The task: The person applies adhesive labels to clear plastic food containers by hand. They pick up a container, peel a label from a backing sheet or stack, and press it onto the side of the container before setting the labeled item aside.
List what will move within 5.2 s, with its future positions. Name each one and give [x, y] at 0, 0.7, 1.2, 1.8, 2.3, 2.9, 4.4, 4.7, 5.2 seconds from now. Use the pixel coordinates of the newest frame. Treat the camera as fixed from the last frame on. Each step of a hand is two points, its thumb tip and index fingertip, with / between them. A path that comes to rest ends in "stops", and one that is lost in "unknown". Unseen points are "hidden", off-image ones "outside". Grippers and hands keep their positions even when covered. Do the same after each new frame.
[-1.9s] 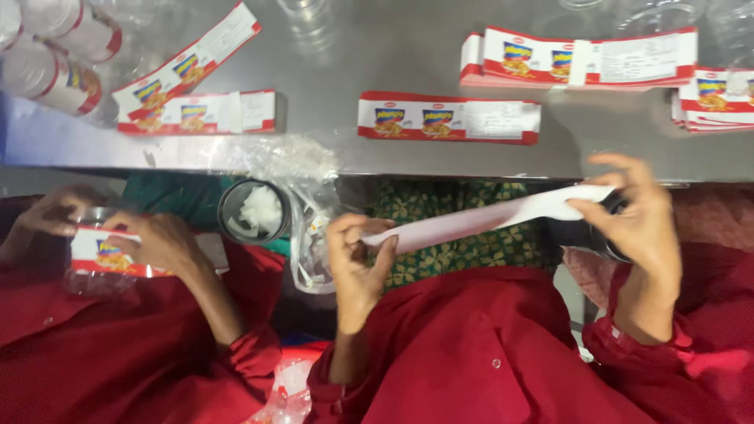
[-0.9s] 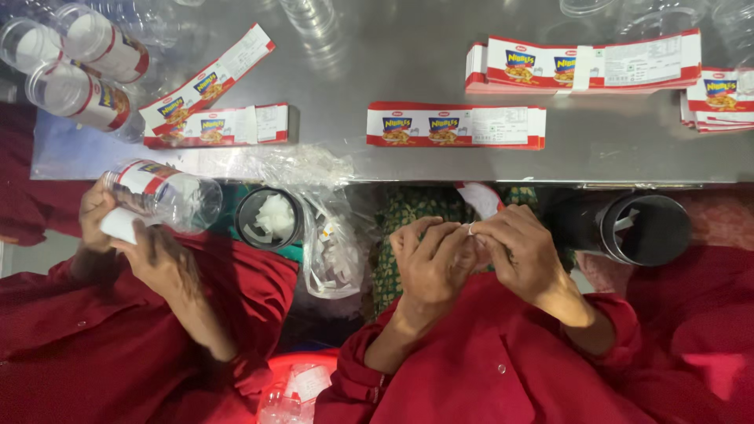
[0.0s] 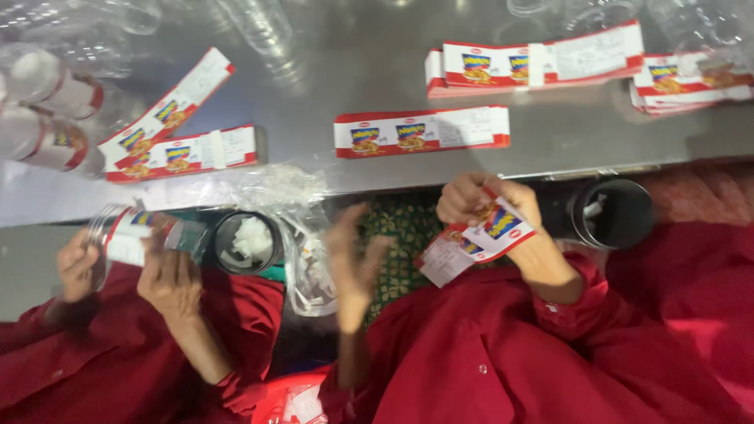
red and white Nibbles label: [485, 233] [504, 201] [521, 212] [572, 204] [514, 227] [464, 276] [446, 240] [434, 205] [416, 214]
clear plastic jar: [253, 20] [253, 20] [217, 7] [405, 252] [435, 257] [417, 266] [450, 265] [443, 213] [397, 233]
left hand: [383, 245]/[361, 219] [466, 210]/[465, 195] [253, 7]/outside [399, 285]/[360, 240] [458, 269]/[458, 212] [388, 245]/[394, 221] [402, 263]/[397, 257] [391, 234]/[408, 236] [387, 240]/[390, 243]
right hand: [487, 184]/[493, 208] [510, 182]/[515, 175] [546, 211]/[560, 201] [617, 195]/[589, 196] [538, 222]/[538, 215] [468, 269]/[457, 254] [472, 207]/[458, 194] [472, 228]/[469, 213] [441, 238]/[443, 226]

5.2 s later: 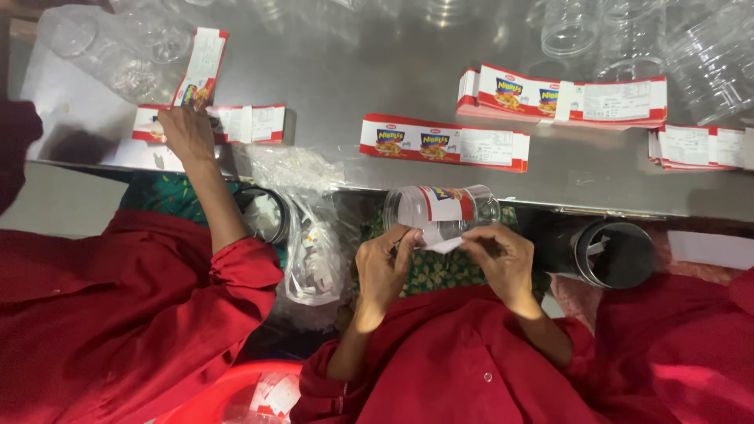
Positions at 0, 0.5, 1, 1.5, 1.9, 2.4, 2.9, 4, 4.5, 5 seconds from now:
red and white Nibbles label: [445, 214] [413, 244] hidden hidden hidden hidden hidden hidden hidden hidden
clear plastic jar: [442, 212] [400, 236] hidden hidden hidden hidden hidden hidden hidden hidden
red and white Nibbles label: hidden hidden [460, 134] [446, 144] [440, 141] [494, 177] [467, 229] [458, 254] [464, 227] [504, 235]
left hand: [416, 231]/[416, 235] [391, 255]/[392, 251] [356, 260]/[349, 240] [516, 174]/[521, 126] [509, 168]/[506, 141] [466, 192]/[459, 200] [445, 215]/[439, 230] [412, 242]/[420, 243] [416, 245]/[398, 210] [445, 258]/[443, 207]
right hand: [463, 244]/[468, 232] [464, 193]/[477, 187] [547, 150]/[562, 137] [548, 151]/[562, 136] [531, 153]/[546, 137] [528, 170]/[524, 160] [492, 230]/[490, 221] [459, 253]/[452, 248] [470, 228]/[464, 217] [542, 223]/[568, 183]

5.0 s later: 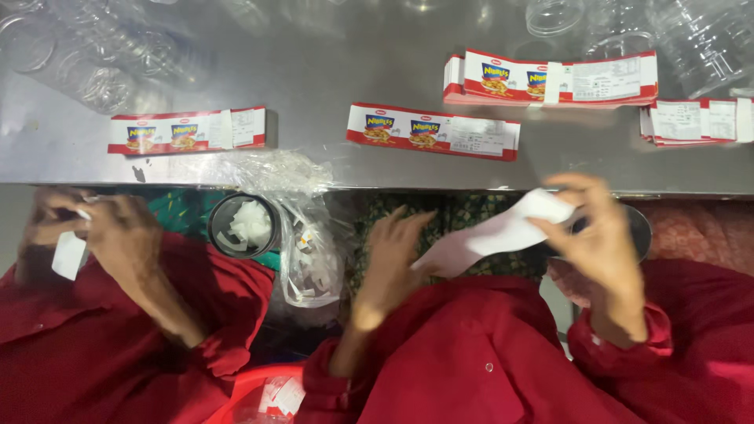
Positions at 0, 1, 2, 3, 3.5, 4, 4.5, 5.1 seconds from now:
red and white Nibbles label: [495, 233] [455, 249] [452, 253] [415, 165] [415, 166] [442, 132] [574, 183] [555, 184]
clear plastic jar: hidden hidden hidden hidden hidden [376, 38] [349, 76] [357, 31]
left hand: [437, 263]/[430, 213] [444, 238]/[439, 230] [313, 242]/[315, 238] [406, 153]/[410, 143] [409, 154]/[411, 147] [432, 148]/[445, 160] [385, 127]/[355, 86] [325, 89]/[333, 71]
right hand: [533, 219]/[557, 177] [459, 232]/[452, 227] [468, 234]/[462, 235] outside outside [478, 120]/[468, 93] [594, 168]/[613, 158] [586, 185]/[592, 170]

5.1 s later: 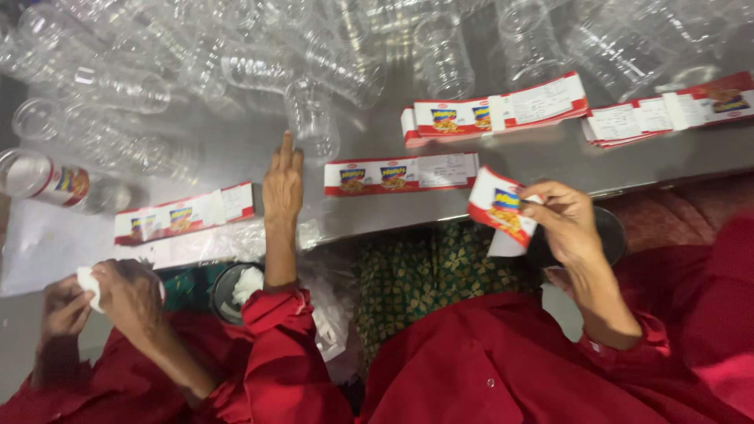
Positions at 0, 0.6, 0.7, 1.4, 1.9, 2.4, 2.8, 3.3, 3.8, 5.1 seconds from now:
red and white Nibbles label: [503, 212] [518, 246] [498, 260] [439, 290] [442, 289] [447, 284] [439, 266] [414, 238] [395, 273] hidden
clear plastic jar: [311, 118] [396, 274] [416, 288] [421, 282] [424, 282] [430, 283] [450, 272] [409, 231] [379, 274] hidden
left hand: [292, 167]/[296, 152] [369, 244]/[372, 237] [391, 254]/[394, 256] [419, 299]/[397, 244] [419, 284]/[401, 244] [416, 288]/[402, 251] [400, 280]/[399, 278] [387, 260]/[394, 262] [363, 287]/[361, 285] [455, 200]/[454, 158]
right hand: [526, 208]/[526, 195] [523, 240]/[523, 225] [504, 255]/[501, 240] [438, 288]/[426, 274] [438, 285]/[428, 271] [452, 268]/[456, 260] [467, 253]/[457, 236] [440, 272]/[438, 255] [417, 224]/[426, 218] [487, 178]/[493, 160]

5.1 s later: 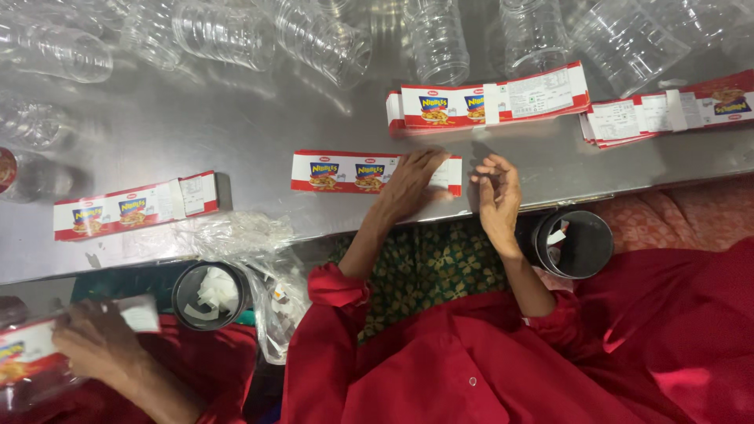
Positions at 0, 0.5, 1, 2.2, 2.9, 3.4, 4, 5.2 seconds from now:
red and white Nibbles label: [376, 173] [377, 177] [376, 177] [433, 262] [444, 281] [395, 300] [475, 295] [448, 261]
red and white Nibbles label: hidden hidden hidden hidden hidden hidden [345, 242] [302, 194]
left hand: [447, 198]/[447, 153] [452, 197]/[443, 172] [447, 188]/[445, 179] [434, 285]/[423, 275] [404, 292]/[407, 294] [289, 308]/[276, 308] [311, 201]/[327, 209] [404, 292]/[386, 261]
right hand: [482, 176]/[490, 157] [480, 178]/[487, 158] [473, 181]/[479, 160] [448, 280]/[445, 272] [419, 291]/[416, 289] [425, 287]/[418, 279] [551, 264]/[536, 269] [485, 260]/[488, 228]

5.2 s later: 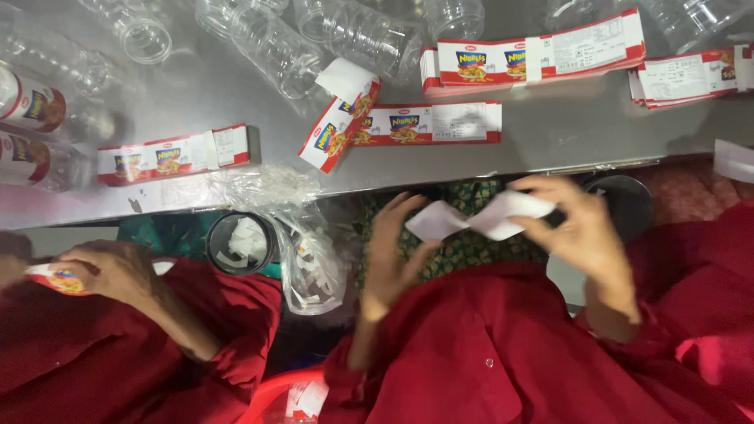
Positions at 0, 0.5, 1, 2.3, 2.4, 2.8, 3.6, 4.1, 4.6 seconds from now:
red and white Nibbles label: [477, 218] [454, 224] [460, 253] [461, 238] [461, 238] [464, 240] [509, 239] [488, 178] [560, 187]
left hand: [429, 248]/[413, 214] [441, 228]/[433, 211] [443, 239]/[439, 233] [420, 241]/[416, 239] [420, 242]/[415, 238] [421, 242]/[417, 241] [472, 237]/[463, 216] [461, 169]/[462, 170] [314, 23]/[303, 15]
right hand: [516, 221]/[524, 187] [474, 228]/[474, 220] [459, 234]/[451, 228] [432, 239]/[431, 237] [430, 239]/[430, 237] [430, 238]/[430, 238] [535, 175]/[477, 170] [531, 198]/[538, 182] [578, 172]/[592, 170]

